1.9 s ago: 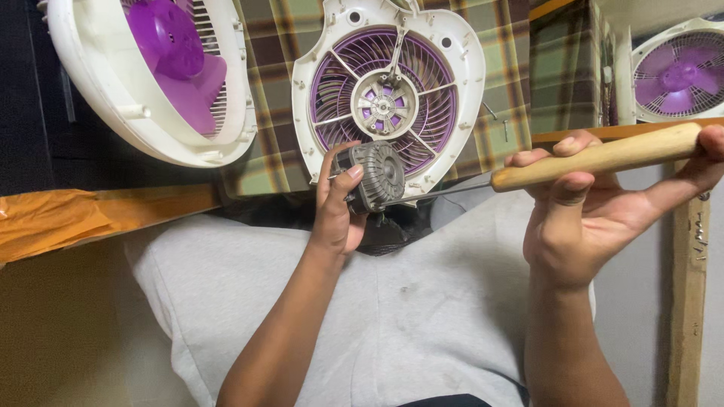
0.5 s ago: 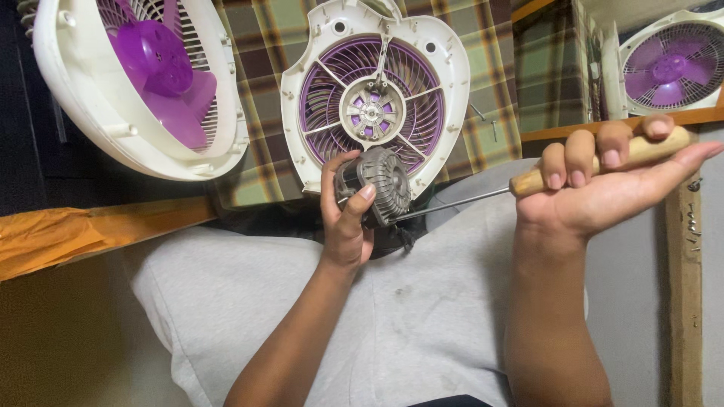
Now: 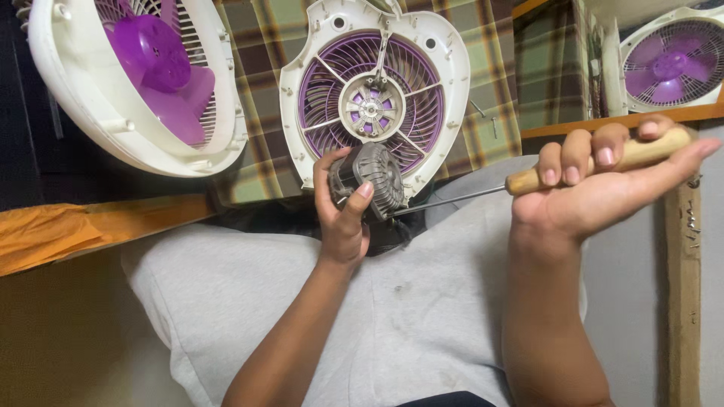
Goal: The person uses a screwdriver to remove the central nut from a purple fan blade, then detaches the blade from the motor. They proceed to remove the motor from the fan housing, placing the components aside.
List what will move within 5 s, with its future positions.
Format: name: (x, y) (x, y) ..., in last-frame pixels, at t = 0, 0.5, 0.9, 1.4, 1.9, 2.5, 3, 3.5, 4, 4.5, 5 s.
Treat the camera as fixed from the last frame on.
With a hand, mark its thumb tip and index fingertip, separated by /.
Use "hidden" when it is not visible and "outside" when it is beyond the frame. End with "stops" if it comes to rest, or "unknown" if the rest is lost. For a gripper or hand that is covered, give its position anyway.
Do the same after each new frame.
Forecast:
grey metal fan motor: (369, 181) (365, 180) (363, 181) (361, 179) (380, 193) (386, 197) (385, 198) (384, 195) (358, 165) (354, 157) (356, 158)
wooden-handled screwdriver: (536, 179) (526, 179) (508, 149) (552, 175) (542, 252) (544, 268) (536, 263) (535, 238) (474, 133) (459, 134) (464, 130)
left hand: (367, 190)/(348, 152) (365, 187)/(345, 148) (357, 184)/(343, 150) (332, 177)/(345, 148) (349, 187)/(374, 155) (355, 188)/(381, 156) (357, 190)/(379, 158) (364, 188)/(376, 158) (341, 157)/(345, 139) (332, 148)/(340, 133) (340, 149)/(342, 134)
right hand: (704, 166)/(629, 149) (707, 161)/(611, 154) (556, 131)/(526, 131) (582, 177)/(630, 131) (590, 268)/(626, 239) (597, 296)/(648, 268) (584, 295)/(640, 261) (565, 252)/(645, 212) (479, 120)/(593, 96) (461, 128)/(555, 105) (467, 118)/(561, 94)

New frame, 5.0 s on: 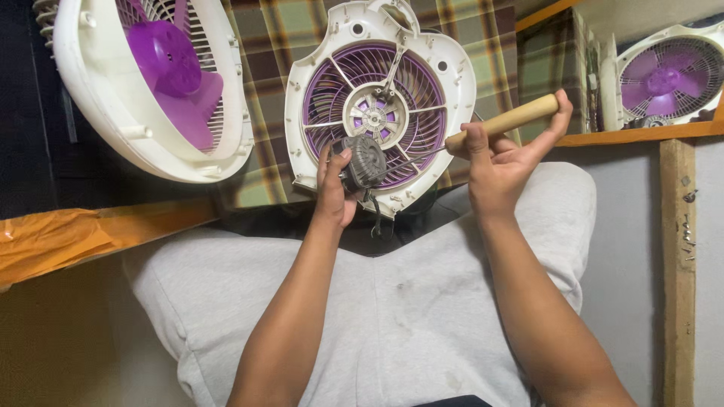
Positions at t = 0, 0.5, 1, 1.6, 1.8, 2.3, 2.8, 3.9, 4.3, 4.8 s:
grey metal fan motor: (361, 162) (359, 164) (357, 168) (353, 190) (359, 191) (366, 187) (383, 193) (411, 173) (422, 193) (387, 192)
wooden-handled screwdriver: (469, 137) (468, 136) (517, 142) (517, 153) (519, 159) (445, 216) (432, 234) (443, 231) (451, 239) (434, 235)
left hand: (345, 153)/(346, 137) (347, 154)/(347, 141) (325, 145)/(366, 143) (319, 153)/(367, 156) (327, 157)/(370, 151) (391, 212)/(343, 147) (421, 237)/(372, 163) (425, 227)/(378, 146) (428, 256)/(380, 162) (406, 232)/(385, 147)
right hand: (474, 125)/(565, 103) (472, 132)/(564, 104) (547, 133)/(640, 121) (551, 140)/(635, 125) (551, 138)/(628, 119) (422, 162)/(399, 176) (412, 172)/(382, 188) (450, 163)/(398, 180) (463, 170)/(407, 171) (421, 175)/(391, 198)

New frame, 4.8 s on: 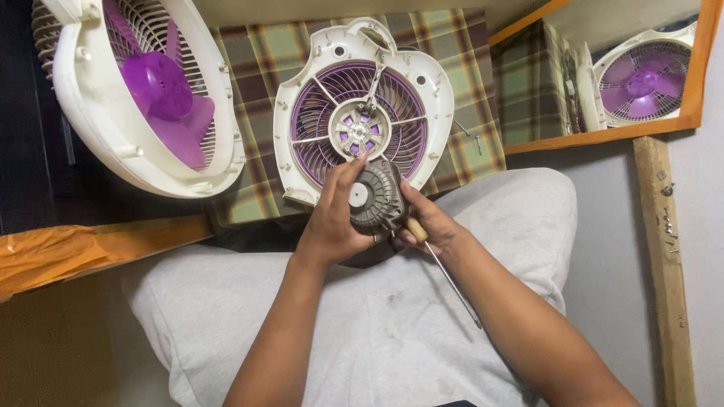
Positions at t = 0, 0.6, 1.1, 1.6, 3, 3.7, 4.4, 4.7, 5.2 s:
grey metal fan motor: (374, 197) (342, 178) (350, 170) (364, 168) stops
wooden-handled screwdriver: (423, 236) (431, 221) (459, 161) (441, 175) (443, 166) (445, 163) stops
left hand: (394, 234)/(366, 153) (337, 181)/(339, 159) (334, 164)/(349, 159) (340, 161)/(367, 160) (348, 162)/(371, 161) stops
right hand: (406, 180)/(381, 204) (433, 165)/(414, 176) (482, 154)/(501, 134) (445, 181)/(472, 163) (451, 165)/(478, 147) (456, 159)/(481, 142) (448, 161)/(483, 138) (445, 159)/(506, 124) (466, 157)/(527, 138)

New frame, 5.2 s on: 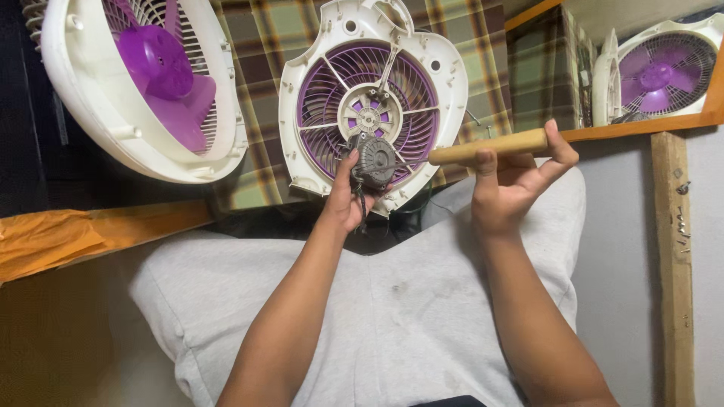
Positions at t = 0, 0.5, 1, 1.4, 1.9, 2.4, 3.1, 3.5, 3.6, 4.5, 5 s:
grey metal fan motor: (372, 162) (372, 162) (374, 161) (374, 161) (375, 161) (375, 161) (376, 160) (373, 160) (373, 160) (373, 157) (380, 148)
wooden-handled screwdriver: (455, 154) (454, 157) (455, 159) (457, 154) (458, 149) (459, 154) (462, 164) (460, 155) (459, 152) (456, 133) (484, 132)
left hand: (353, 151)/(375, 149) (353, 152)/(374, 149) (355, 151)/(375, 148) (356, 151)/(374, 146) (357, 151)/(375, 149) (357, 150)/(375, 146) (357, 154)/(365, 146) (354, 154)/(365, 146) (354, 154)/(364, 147) (351, 150)/(374, 147) (373, 153)/(360, 135)
right hand: (479, 154)/(546, 137) (481, 159)/(538, 137) (482, 159)/(539, 141) (495, 154)/(539, 134) (507, 143)/(549, 124) (506, 147)/(546, 128) (482, 160)/(548, 144) (479, 149)/(541, 127) (477, 147)/(537, 123) (475, 131)/(530, 88) (485, 127)/(613, 94)

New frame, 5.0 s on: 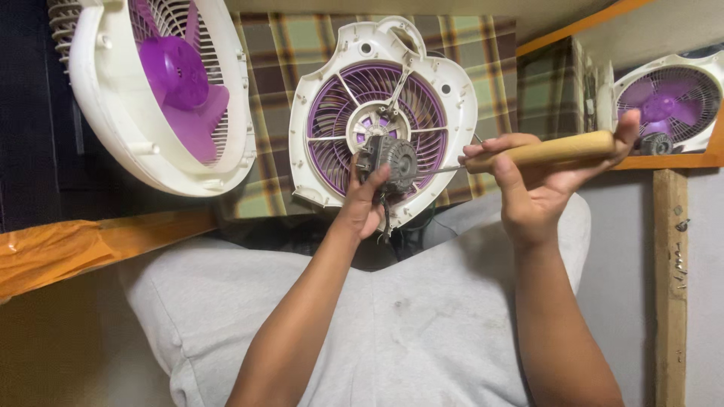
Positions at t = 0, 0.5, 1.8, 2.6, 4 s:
grey metal fan motor: (390, 164) (387, 163) (386, 125) (387, 135) (392, 142)
wooden-handled screwdriver: (498, 161) (459, 203) (425, 153) (423, 168) (434, 169)
left hand: (384, 170)/(370, 149) (374, 169)/(396, 161) (378, 137)/(359, 126) (349, 181)/(309, 156) (397, 176)/(364, 142)
right hand: (499, 156)/(628, 135) (442, 156)/(436, 162) (398, 121)/(402, 138) (403, 128)/(405, 145) (406, 138)/(413, 135)

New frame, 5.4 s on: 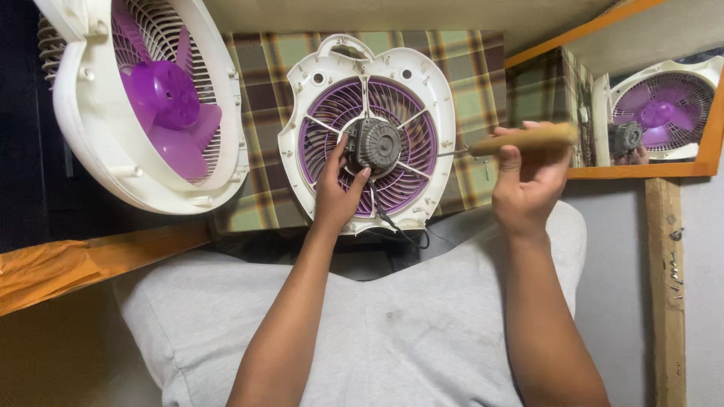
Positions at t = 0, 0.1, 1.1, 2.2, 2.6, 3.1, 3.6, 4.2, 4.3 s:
wooden-handled screwdriver: (489, 147) (498, 153) (444, 161) (417, 176) (414, 191) (420, 215) (418, 213) (421, 214) (424, 215)
left hand: (370, 170)/(346, 134) (369, 171)/(347, 137) (371, 171)/(349, 138) (371, 173)/(349, 140) (379, 179)/(363, 119) (386, 174)/(361, 127) stops
right hand: (503, 145)/(526, 128) (517, 157)/(542, 140) (455, 167)/(478, 147) (418, 184)/(442, 164) (412, 201)/(442, 184) (435, 243)/(444, 227) (435, 230)/(427, 200) (428, 236)/(428, 201) (430, 227)/(444, 204)

